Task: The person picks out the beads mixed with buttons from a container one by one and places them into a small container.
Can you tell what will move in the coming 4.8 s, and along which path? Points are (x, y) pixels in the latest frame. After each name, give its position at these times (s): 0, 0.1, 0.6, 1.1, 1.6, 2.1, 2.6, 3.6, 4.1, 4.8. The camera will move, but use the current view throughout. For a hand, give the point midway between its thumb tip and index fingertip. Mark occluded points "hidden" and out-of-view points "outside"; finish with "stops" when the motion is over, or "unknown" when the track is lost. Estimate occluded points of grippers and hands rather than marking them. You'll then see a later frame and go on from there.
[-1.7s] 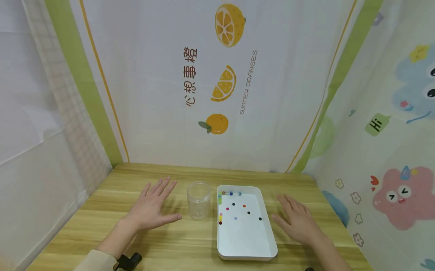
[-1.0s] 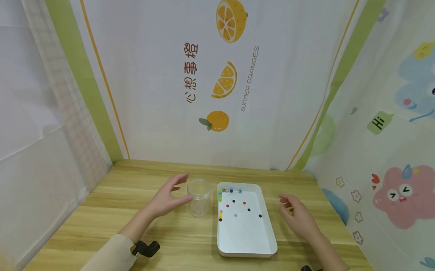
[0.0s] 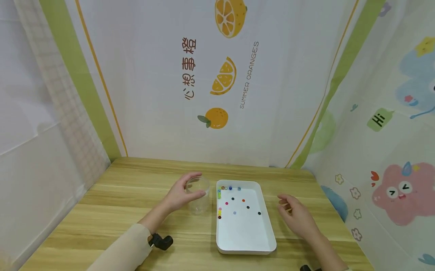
right hand: (276, 202) (275, 202) (277, 201) (276, 200) (280, 198) (283, 190) (274, 184) (249, 174) (242, 174) (237, 183)

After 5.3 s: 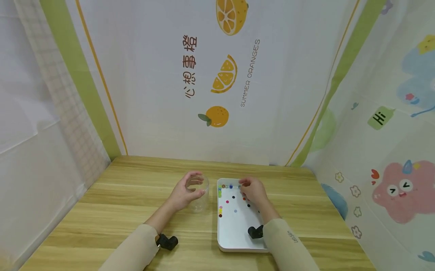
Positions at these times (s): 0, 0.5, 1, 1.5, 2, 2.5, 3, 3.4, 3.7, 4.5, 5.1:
light blue translucent bead: (240, 187) (240, 187) (240, 187) (238, 188) (237, 188) (236, 187) (234, 186) (230, 183) stops
right hand: (237, 186) (236, 188) (235, 189) (234, 190) (233, 190) (232, 190) (230, 187) (226, 184) stops

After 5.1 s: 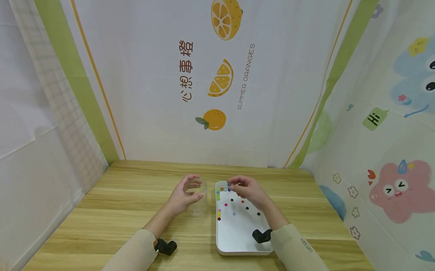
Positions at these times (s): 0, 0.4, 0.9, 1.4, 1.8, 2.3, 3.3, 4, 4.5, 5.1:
light blue translucent bead: (230, 184) (229, 179) (227, 175) (221, 177) (218, 179) (214, 180) (205, 177) (197, 178) (195, 180) hidden
right hand: (225, 186) (226, 181) (224, 177) (219, 179) (215, 180) (210, 182) (201, 179) (194, 179) (192, 180) (198, 179)

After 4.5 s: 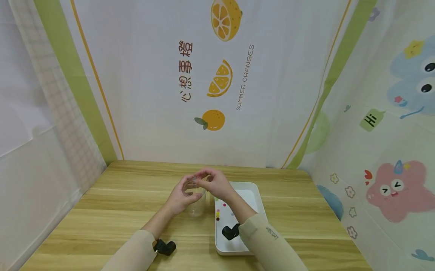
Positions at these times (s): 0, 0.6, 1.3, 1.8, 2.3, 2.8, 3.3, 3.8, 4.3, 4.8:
right hand: (191, 180) (197, 179) (205, 177) (216, 176) (226, 177) (231, 178) (232, 181) (226, 186) (218, 192) (215, 197)

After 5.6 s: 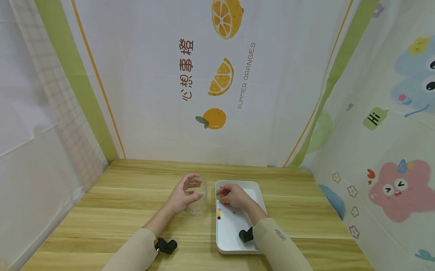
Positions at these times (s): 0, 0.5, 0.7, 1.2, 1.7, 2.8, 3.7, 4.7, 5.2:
yellow-green translucent bead: (218, 197) (218, 197) (218, 197) (218, 198) (219, 195) (229, 186) (232, 179) (226, 175) (220, 173)
right hand: (215, 199) (215, 200) (215, 200) (215, 200) (216, 197) (225, 187) (228, 180) (223, 176) (217, 174)

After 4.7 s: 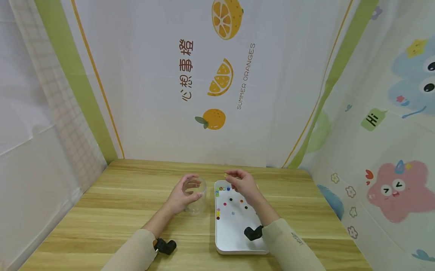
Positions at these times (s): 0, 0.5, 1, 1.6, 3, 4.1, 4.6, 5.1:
yellow-green translucent bead: (226, 175) (219, 174) (211, 173) (203, 174) (196, 178) hidden hidden hidden
right hand: (223, 176) (216, 174) (208, 174) (199, 176) (193, 180) (207, 178) (217, 178) (226, 178)

